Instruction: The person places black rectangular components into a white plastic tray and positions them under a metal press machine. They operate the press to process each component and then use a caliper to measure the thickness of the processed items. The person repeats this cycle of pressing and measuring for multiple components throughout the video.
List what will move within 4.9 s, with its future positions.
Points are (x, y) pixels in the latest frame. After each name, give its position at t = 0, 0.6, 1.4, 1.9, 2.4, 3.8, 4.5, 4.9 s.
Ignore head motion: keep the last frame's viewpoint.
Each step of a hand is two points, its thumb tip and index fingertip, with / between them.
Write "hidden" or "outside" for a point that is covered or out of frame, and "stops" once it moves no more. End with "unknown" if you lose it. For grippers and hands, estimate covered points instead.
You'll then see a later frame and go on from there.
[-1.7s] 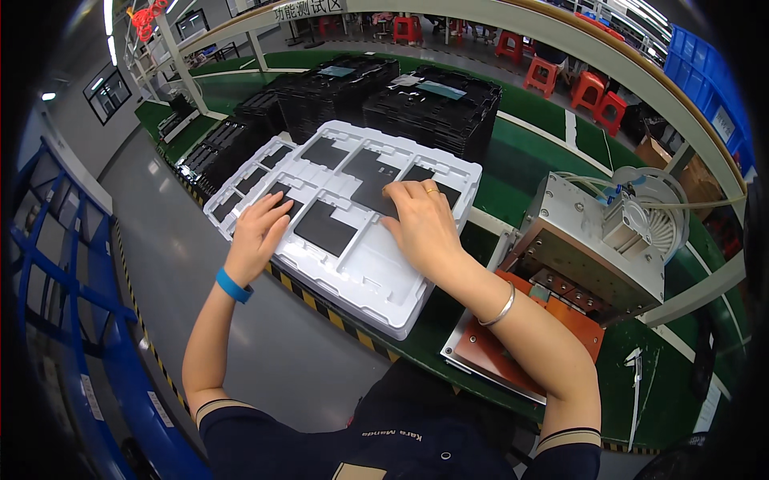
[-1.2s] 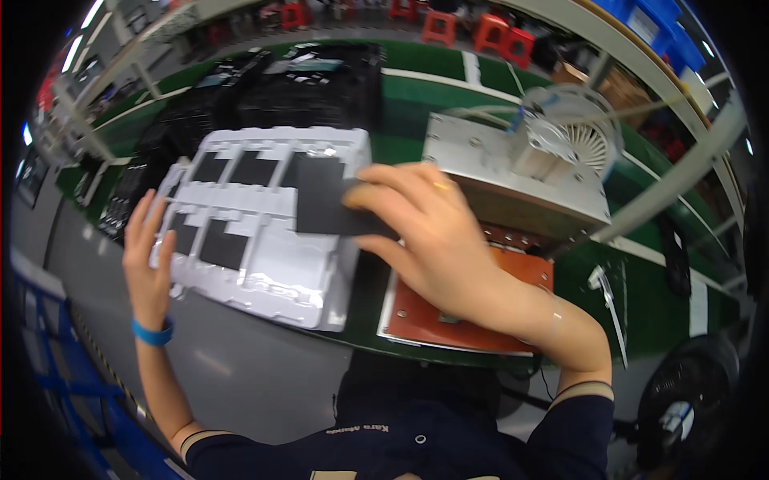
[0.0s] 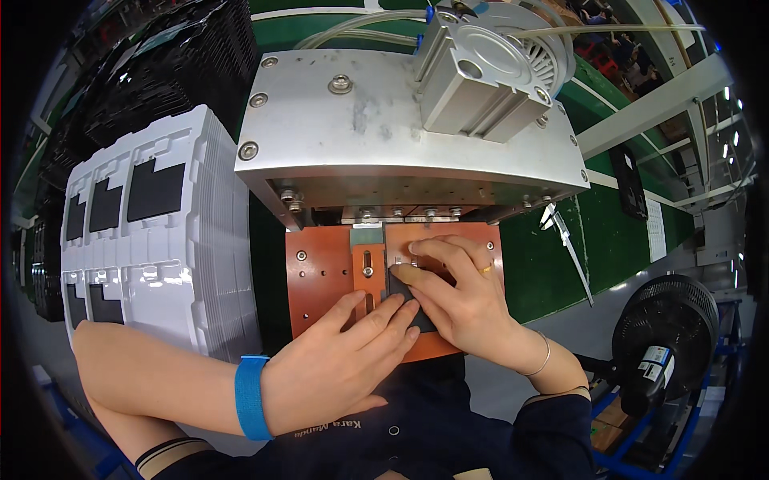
black L-shaped flat component: (411, 302) (410, 280) (418, 293) (414, 285) (429, 283) (159, 282) (191, 262) (191, 262)
left hand: (381, 401)/(405, 332) (389, 388)/(398, 304) (383, 379)/(400, 302) (382, 376)/(400, 301) (390, 336)/(395, 308) (132, 308)/(117, 286) (76, 268)/(68, 264) (73, 243)/(73, 253)
right hand: (420, 291)/(403, 262) (429, 310)/(434, 277) (427, 306)/(430, 271) (426, 303)/(429, 273) (451, 298)/(458, 269) (464, 244)/(468, 210) (442, 291)/(445, 275) (437, 299)/(441, 286)

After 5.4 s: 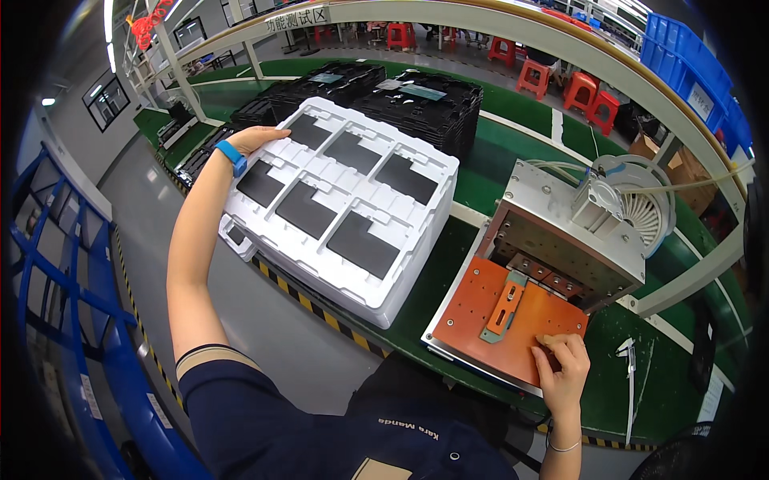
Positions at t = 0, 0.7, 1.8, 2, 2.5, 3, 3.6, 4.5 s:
black L-shaped flat component: (362, 245) (268, 143) (278, 157) stops
white plastic six-slot tray: (333, 182) (228, 163) (255, 187) (252, 178) stops
black L-shaped flat component: hidden (409, 186) (409, 186) (409, 186) (404, 183) (422, 194) (523, 337) (520, 341)
black L-shaped flat component: hidden (320, 154) (320, 154) (320, 154) (331, 161) (362, 179) (352, 189) (352, 189)
left hand: (288, 129)/(291, 139) (181, 190)/(190, 189) (226, 214)/(211, 212) (234, 154)/(230, 144) (350, 145)/(341, 146) (379, 148)/(365, 158) (482, 350)/(495, 323) (454, 393)/(503, 357)
right hand: (535, 352)/(544, 342) (542, 351)/(549, 343) (556, 344)/(559, 334) (531, 321)/(533, 304) (399, 199)/(428, 180) (438, 213)/(441, 189) (529, 341)/(539, 329) (524, 338)/(526, 313)

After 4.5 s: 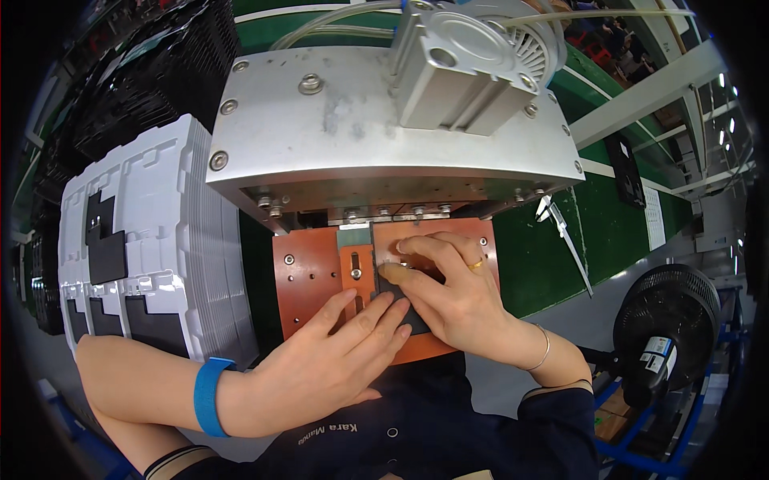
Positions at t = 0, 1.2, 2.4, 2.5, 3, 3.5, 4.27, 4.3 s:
black L-shaped flat component: (406, 306) (404, 265) (426, 277) (401, 293) (65, 227) (87, 213) (71, 236) (71, 236)
black L-shaped flat component: (107, 256) (107, 256) (107, 256) (107, 256) (107, 256) (94, 254) (404, 299) (405, 300)
left hand: (371, 397)/(397, 330) (377, 384)/(393, 301) (376, 308)/(367, 287) (377, 314)/(371, 298) (56, 225)/(54, 209) (95, 221)/(90, 198) (348, 376)/(389, 334) (356, 380)/(395, 331)
right hand: (410, 289)/(393, 264) (420, 301)/(427, 271) (437, 298)/(451, 265) (416, 313)/(432, 276) (151, 290)/(129, 258) (119, 254)/(113, 243) (420, 286)/(414, 270) (418, 286)/(411, 270)

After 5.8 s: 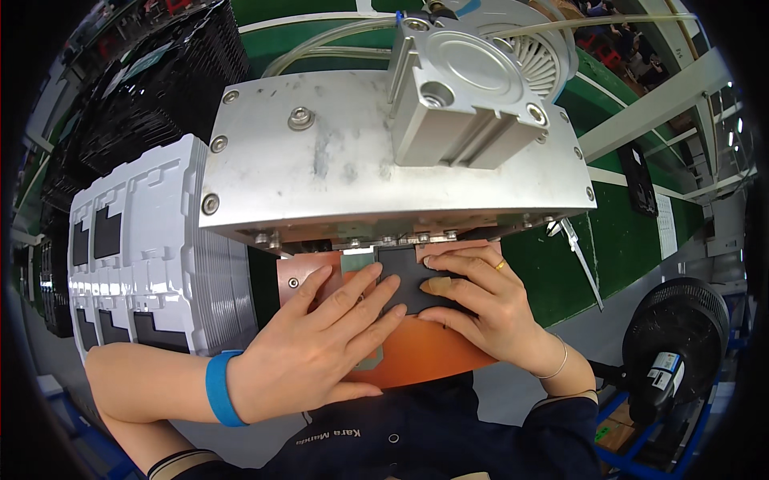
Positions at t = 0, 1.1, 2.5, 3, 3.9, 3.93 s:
black L-shaped flat component: (411, 281) (418, 303) (464, 293) (420, 393) (428, 348) (427, 344)
left hand: (376, 394)/(395, 312) (372, 396)/(397, 324) (377, 378)/(382, 358) (408, 330)/(413, 379) (414, 380)/(439, 341) (416, 375)/(439, 336)
right hand: (427, 316)/(431, 287) (424, 332)/(437, 302) (477, 281)/(492, 264) (462, 390)/(480, 391) (564, 250)/(571, 234) (564, 254)/(571, 237)

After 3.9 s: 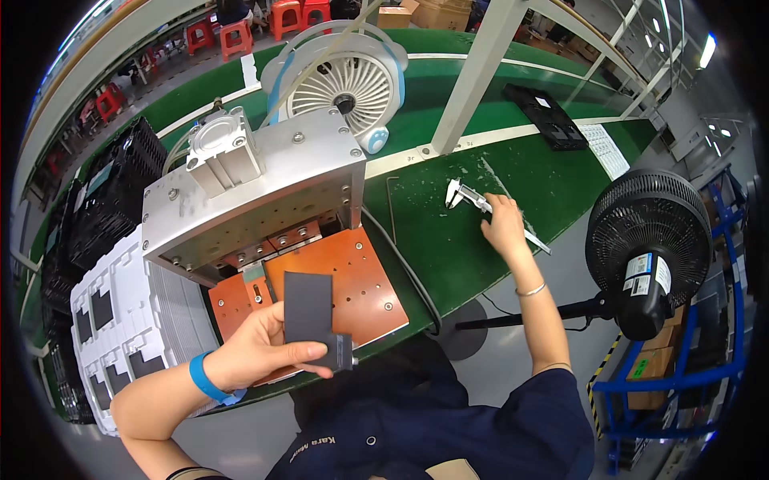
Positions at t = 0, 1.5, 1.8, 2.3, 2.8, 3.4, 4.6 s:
black L-shaped flat component: (312, 320) (293, 307) (291, 307) (290, 306) (293, 303) (113, 287) (132, 288)
black L-shaped flat component: (118, 379) (118, 379) (118, 379) (118, 379) (118, 379) (118, 379) (133, 393)
silver digital caliper: (485, 208) (394, 271) (393, 271) (394, 284) (397, 283) (484, 196) (450, 205)
left hand: (318, 350)/(331, 316) (308, 322)/(320, 310) (306, 323)/(319, 312) (306, 319)/(315, 313) (307, 317)/(315, 310) (111, 304)/(111, 280) (131, 364)/(125, 364)
right hand: (483, 218)/(482, 201) (402, 292)/(403, 246) (401, 292)/(404, 247) (402, 304)/(404, 260) (403, 300)/(405, 257) (480, 204)/(489, 187) (172, 331)/(155, 326)

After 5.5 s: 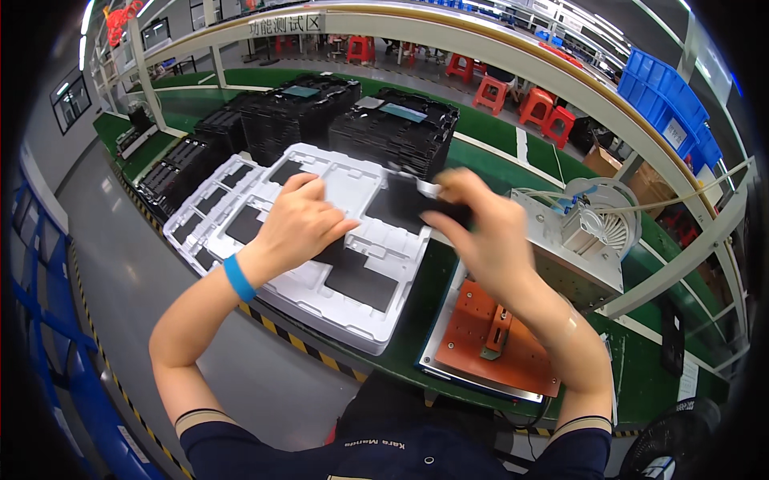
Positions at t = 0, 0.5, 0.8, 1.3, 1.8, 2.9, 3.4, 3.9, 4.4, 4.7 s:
black L-shaped flat component: (418, 200) (525, 348) (516, 351) (512, 352) (512, 354) (517, 335) (517, 336) (524, 333) (548, 352) (512, 353)
black L-shaped flat component: (329, 248) (370, 242) (393, 238) stops
left hand: (354, 230)/(328, 230) (457, 242)/(447, 235) (463, 396)/(503, 366) (458, 405)/(502, 369) (464, 407)/(501, 365) (474, 387)/(504, 348) (475, 384)/(504, 348) (481, 380)/(512, 345) (483, 366)/(502, 349) (501, 359)/(495, 351)
right hand: (428, 220)/(437, 188) (526, 355)/(533, 342) (519, 349)/(521, 334) (519, 346)/(518, 326) (512, 381)/(523, 356) (516, 359)/(530, 345) (516, 359)/(532, 349) (521, 356)/(533, 340) (551, 357)/(565, 349) (522, 370)/(534, 356)

